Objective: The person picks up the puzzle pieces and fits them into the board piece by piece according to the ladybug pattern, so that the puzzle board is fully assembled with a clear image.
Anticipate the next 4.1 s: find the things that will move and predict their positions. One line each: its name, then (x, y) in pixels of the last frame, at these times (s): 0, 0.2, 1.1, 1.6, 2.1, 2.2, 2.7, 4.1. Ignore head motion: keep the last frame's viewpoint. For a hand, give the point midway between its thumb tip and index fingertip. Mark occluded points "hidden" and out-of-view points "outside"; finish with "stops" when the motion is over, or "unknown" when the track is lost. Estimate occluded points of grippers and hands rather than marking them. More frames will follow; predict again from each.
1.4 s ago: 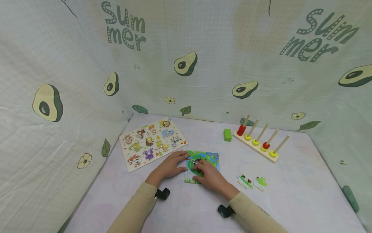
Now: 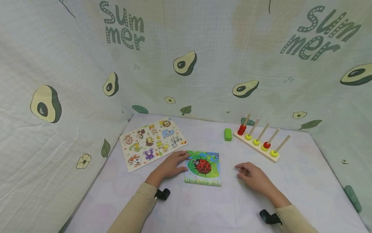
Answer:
jigsaw piece with ladybug legs and grass: (245, 181) (245, 181) (245, 173) (245, 170) (244, 170) (243, 170) (239, 171) (211, 174)
right hand: (239, 174) (244, 177) (242, 176) (246, 174) (245, 174) (245, 174) (240, 172) (213, 175)

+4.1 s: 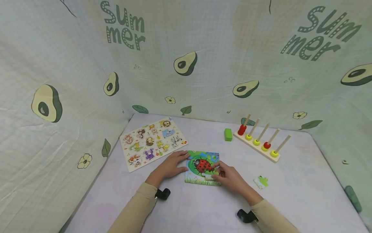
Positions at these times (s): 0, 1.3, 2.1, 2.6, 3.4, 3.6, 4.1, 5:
jigsaw piece with ladybug legs and grass: (212, 173) (203, 178) stops
light green and white jigsaw piece: (261, 183) (261, 183) (261, 183) (261, 183) (261, 183) (261, 183) (260, 180) (254, 173)
right hand: (213, 175) (204, 182) (205, 181) (221, 177) (258, 177) (264, 180) (262, 182) (256, 174)

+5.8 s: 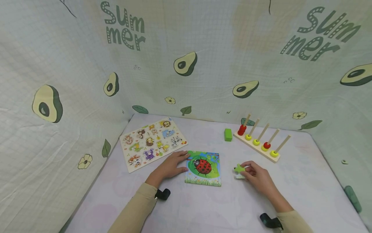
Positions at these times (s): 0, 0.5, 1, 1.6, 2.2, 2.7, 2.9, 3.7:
light green and white jigsaw piece: (239, 171) (229, 171) (221, 175) (215, 177) (215, 179) (215, 179) (215, 179) hidden
right hand: (244, 171) (234, 174) (225, 176) (217, 178) stops

